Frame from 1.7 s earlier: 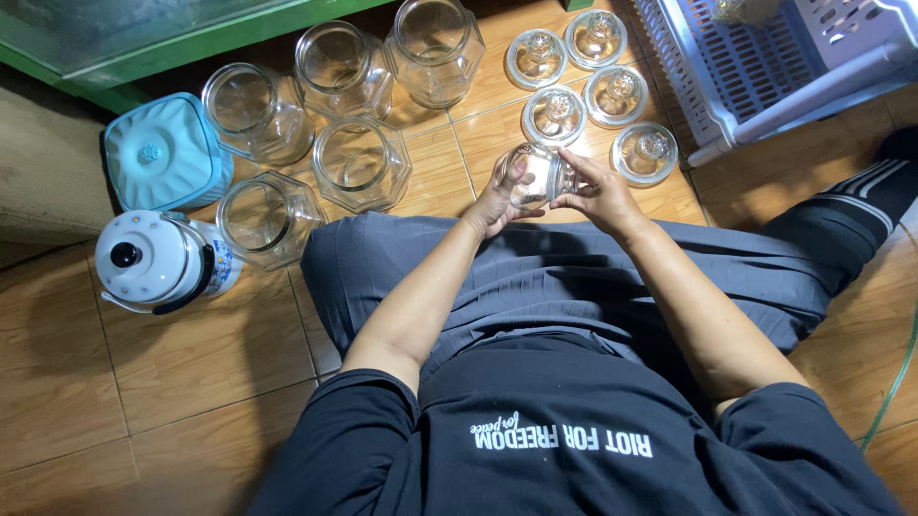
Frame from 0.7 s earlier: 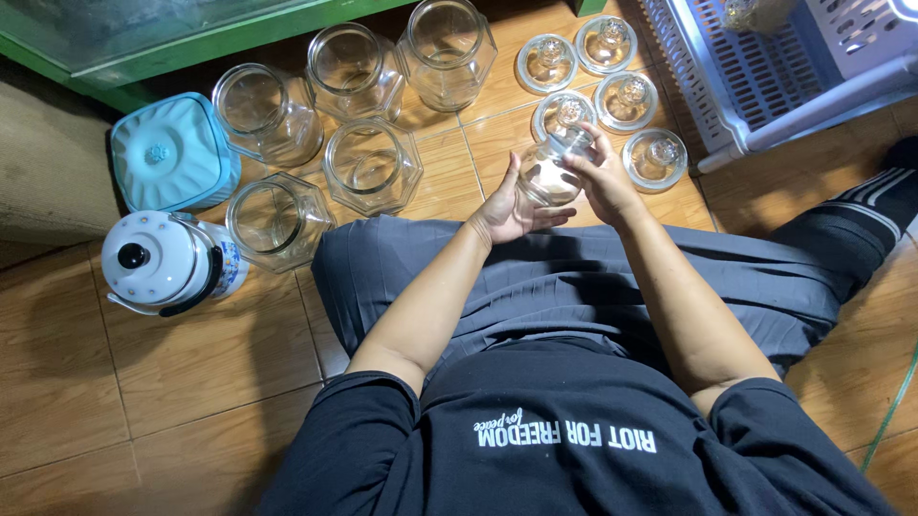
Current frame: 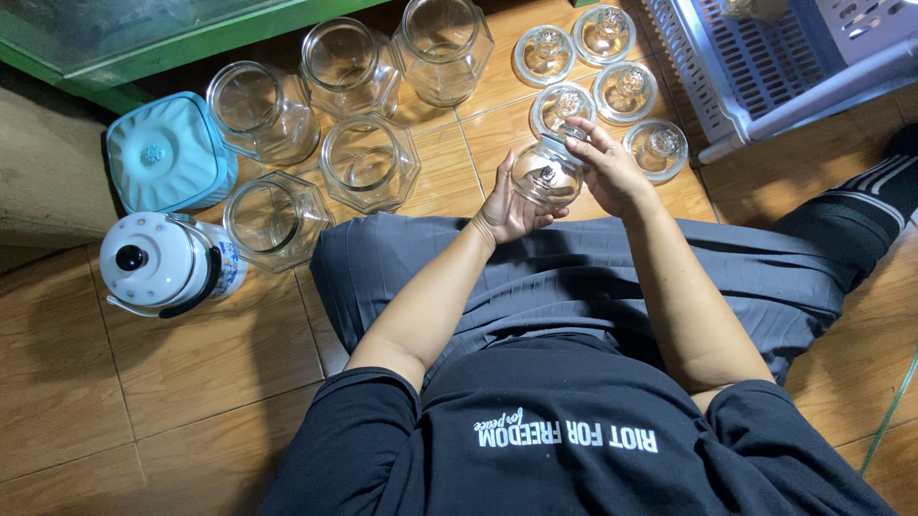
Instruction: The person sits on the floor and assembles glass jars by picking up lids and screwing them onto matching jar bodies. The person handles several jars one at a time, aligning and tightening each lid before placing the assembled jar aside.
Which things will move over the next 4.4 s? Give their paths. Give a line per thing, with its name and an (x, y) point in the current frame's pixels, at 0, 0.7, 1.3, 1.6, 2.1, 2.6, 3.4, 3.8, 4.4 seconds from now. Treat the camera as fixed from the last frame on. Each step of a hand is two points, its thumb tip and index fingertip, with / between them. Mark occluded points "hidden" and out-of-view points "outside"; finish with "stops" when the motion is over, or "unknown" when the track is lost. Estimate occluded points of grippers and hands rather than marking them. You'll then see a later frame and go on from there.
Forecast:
small round lidded glass jar: (549, 172) (547, 167) (541, 166) (540, 166) (541, 167) (540, 166) (563, 166) (564, 168) (574, 171)
left hand: (505, 150)/(562, 170) (503, 156)/(557, 176) (498, 157)/(552, 176) (495, 159)/(548, 174) (496, 157)/(548, 175) (495, 155)/(547, 174) (554, 190)/(523, 138) (566, 204)/(534, 136) (564, 209)/(536, 138)
right hand: (572, 142)/(566, 119) (572, 140)/(564, 123) (562, 138)/(556, 125) (560, 138)/(554, 125) (560, 138)/(553, 127) (559, 138)/(555, 125) (584, 159)/(577, 134) (584, 162)/(579, 142) (584, 172)/(588, 143)

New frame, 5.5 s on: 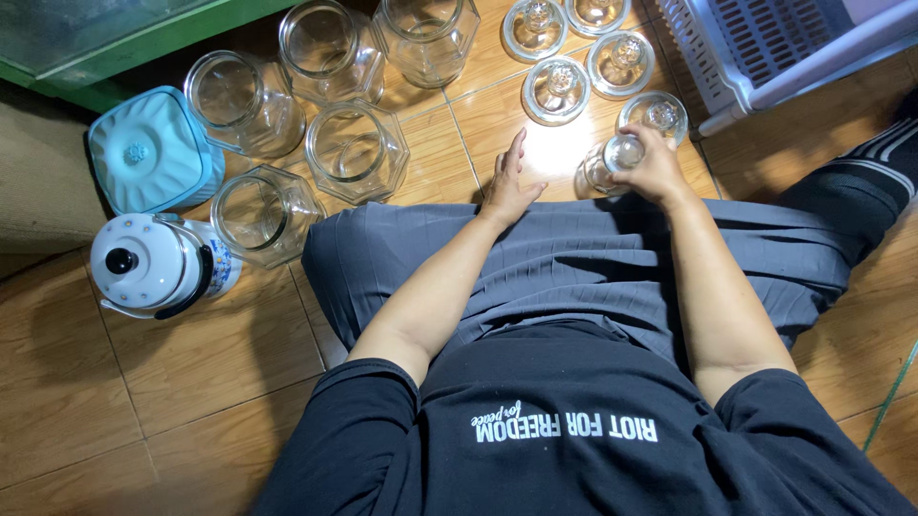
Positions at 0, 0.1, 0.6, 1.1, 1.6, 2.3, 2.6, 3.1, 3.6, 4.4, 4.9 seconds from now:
large octagonal glass jar: (426, 33) (426, 33) (426, 33) (426, 25) (451, 52) (499, 137) (507, 139) (503, 138) (503, 145) (510, 152) (502, 150)
glass lid with knob: (555, 90) (555, 90) (555, 90) (555, 90) (555, 90) (555, 90) (558, 95) (557, 93) (511, 96) (505, 126) (509, 130)
left hand: (543, 188)/(520, 128) (544, 187)/(521, 129) (531, 160)/(501, 125) (431, 94)/(413, 86) (439, 82)/(408, 67) (477, 110)/(480, 93) (481, 114)/(482, 94) (479, 112)/(487, 91) (452, 98)/(487, 90) (481, 105)/(490, 94) (483, 107)/(491, 103)
right hand: (610, 180)/(621, 131) (614, 184)/(618, 134) (588, 175)/(587, 123) (458, 86)/(437, 19) (476, 104)/(464, 72) (517, 193)/(511, 163) (564, 91)/(568, 60) (558, 111)/(553, 82) (509, 114)/(515, 70) (493, 156)/(501, 87) (494, 153)/(504, 89)

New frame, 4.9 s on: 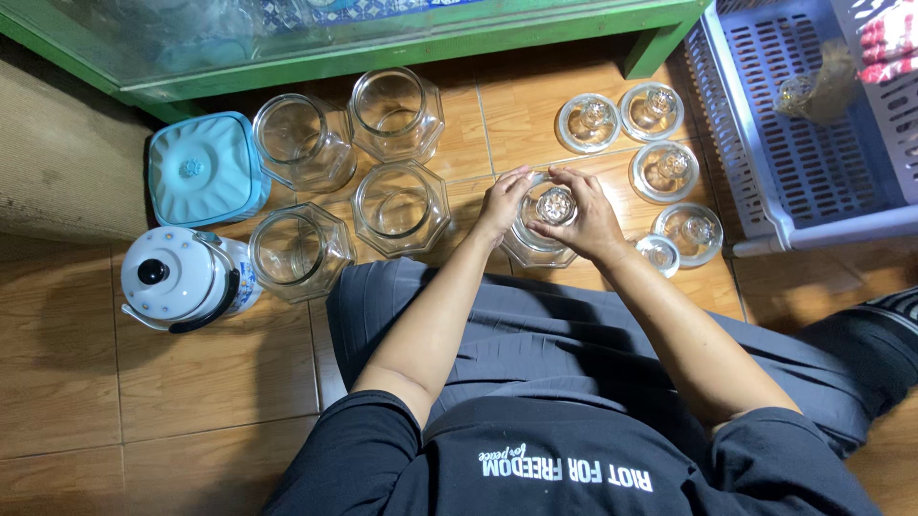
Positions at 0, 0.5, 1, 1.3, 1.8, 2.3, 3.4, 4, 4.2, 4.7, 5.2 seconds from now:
large octagonal glass jar: (541, 226) (536, 228) (542, 225) (540, 223) (544, 232) (557, 258) (563, 259) (527, 165) (514, 141) (504, 108) (501, 112)
glass lid with knob: (551, 209) (547, 209) (551, 204) (547, 202) (554, 222) (569, 250) (574, 255) (535, 146) (521, 119) (511, 85) (507, 89)
left hand: (526, 178)/(532, 175) (527, 179)/(534, 180) (525, 176)/(533, 170) (515, 186)/(522, 174) (506, 191)/(508, 189) (533, 213)/(535, 216) (541, 207)/(545, 233) (492, 171)/(483, 168) (492, 163)/(476, 162) (496, 156)/(484, 150) (501, 172)/(496, 168)
right hand: (533, 228)/(553, 174) (530, 225)/(548, 177) (527, 223)/(552, 178) (532, 222)/(555, 178) (542, 238)/(568, 192) (567, 288)/(581, 222) (563, 302)/(594, 235) (535, 197)/(543, 127) (520, 169)/(532, 98) (498, 135)/(522, 67) (493, 131)/(522, 61)

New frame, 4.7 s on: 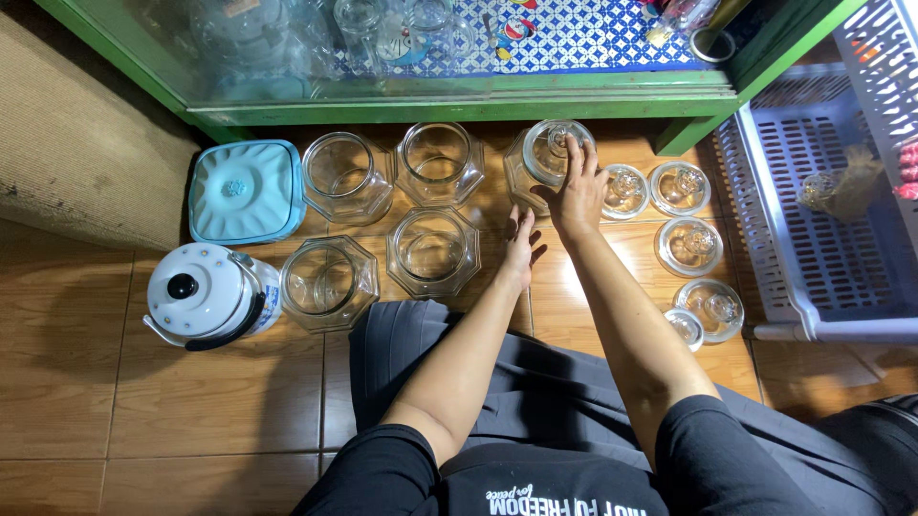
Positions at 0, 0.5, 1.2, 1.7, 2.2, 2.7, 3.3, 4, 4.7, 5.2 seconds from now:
large octagonal glass jar: (433, 251) (433, 251) (451, 252) (533, 262) (580, 267) (582, 261) (582, 261) (577, 276) (573, 274) (581, 270)
glass lid with knob: (622, 191) (622, 191) (622, 191) (622, 191) (622, 191) (612, 179) (646, 180) (593, 260) (586, 258) (589, 249)
left hand: (532, 213)/(518, 204) (533, 227)/(526, 221) (591, 304)/(591, 272) (596, 385)/(596, 375) (555, 217)/(557, 201) (569, 222)/(578, 213) (564, 213)/(578, 211) (575, 233)/(573, 223) (567, 231)/(564, 225) (576, 223)/(576, 206)
right hand: (537, 194)/(572, 135) (532, 189)/(572, 129) (483, 292)/(471, 273) (562, 312)/(552, 285) (614, 267)/(610, 247) (604, 188)/(616, 154) (636, 189)/(675, 163) (582, 275)/(605, 237) (570, 271)/(612, 227) (577, 267)/(603, 225)

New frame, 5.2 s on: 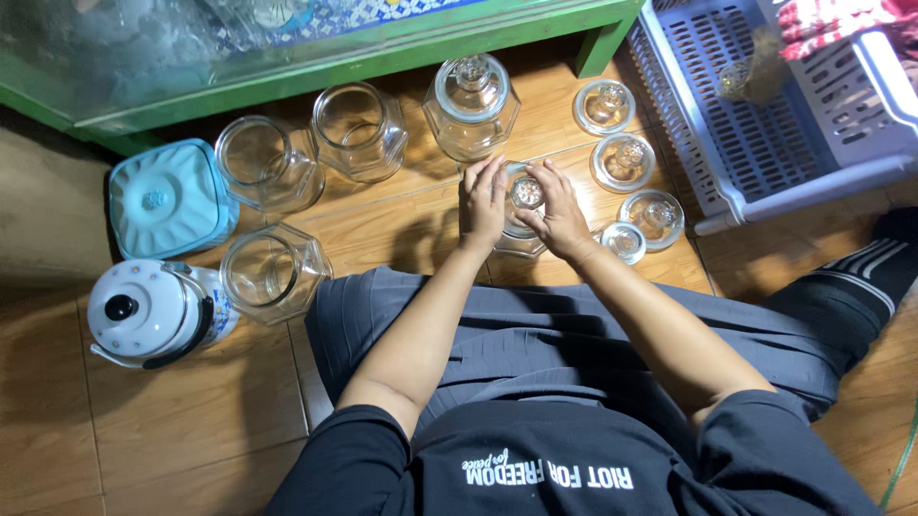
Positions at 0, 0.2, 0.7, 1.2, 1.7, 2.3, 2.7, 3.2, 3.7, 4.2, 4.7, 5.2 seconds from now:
large octagonal glass jar: (519, 216) (525, 218) (523, 206) (521, 207) (520, 207) (531, 181) (556, 141) (562, 102) (557, 85) (568, 91) stops
glass lid with knob: (524, 195) (528, 199) (529, 193) (527, 193) (522, 193) (535, 163) (565, 121) (571, 77) (565, 57) (578, 62) stops
glass lid with knob: (604, 107) (604, 107) (597, 105) (596, 93) (613, 143) (627, 172) (617, 193) (585, 207) (558, 212) (533, 219) (546, 208) (554, 206)
left hand: (505, 172)/(503, 156) (548, 188)/(535, 156) (543, 201)/(534, 172) (543, 200)/(534, 173) (540, 215)/(478, 170) (549, 206)/(487, 163) (571, 165)/(500, 141) (573, 125)/(509, 109) (569, 105)/(508, 92) (547, 152)/(516, 125) (354, 156)/(338, 174) (320, 170)/(322, 170)
right hand: (516, 214)/(531, 169) (566, 161)/(550, 154) (593, 115)/(598, 80) (591, 107)/(595, 77) (638, 132)/(634, 122) (654, 152)/(640, 149) (645, 168)/(622, 164) (606, 183)/(592, 180) (575, 195)/(563, 191) (529, 224)/(535, 203) (541, 206)/(538, 186) (380, 190)/(353, 141)

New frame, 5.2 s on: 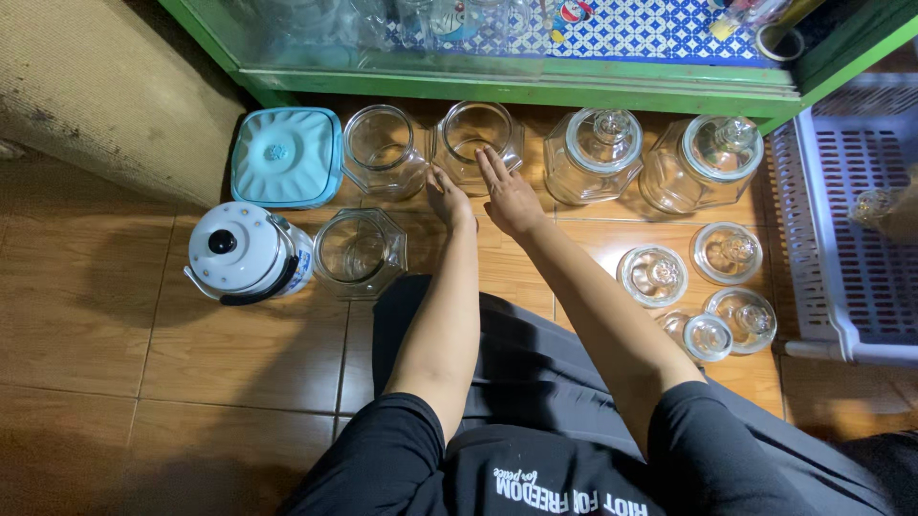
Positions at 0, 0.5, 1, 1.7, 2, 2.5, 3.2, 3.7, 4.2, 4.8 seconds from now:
large octagonal glass jar: (478, 145) (494, 168) (534, 223) (620, 268) (644, 269) (639, 273) (647, 276) (643, 273) (648, 279) (620, 282)
glass lid with knob: (653, 275) (653, 275) (653, 275) (685, 261) (763, 247) (678, 265) (660, 259) (653, 259) (656, 263) (628, 266)
left hand: (435, 166)/(432, 165) (439, 161)/(428, 165) (516, 197)/(511, 180) (598, 247)/(592, 225) (620, 272)/(615, 229) (616, 244)/(624, 228) (635, 225)/(635, 224) (623, 228)/(619, 226) (647, 281)/(633, 233) (621, 311)/(617, 234)
right hand: (488, 204)/(481, 151) (502, 213)/(495, 188) (550, 267)/(537, 248) (683, 279)/(670, 253) (741, 264)/(763, 231) (660, 277)/(679, 242) (695, 245)/(683, 229) (697, 248)/(683, 232) (692, 254)/(677, 236) (663, 251)/(654, 248)

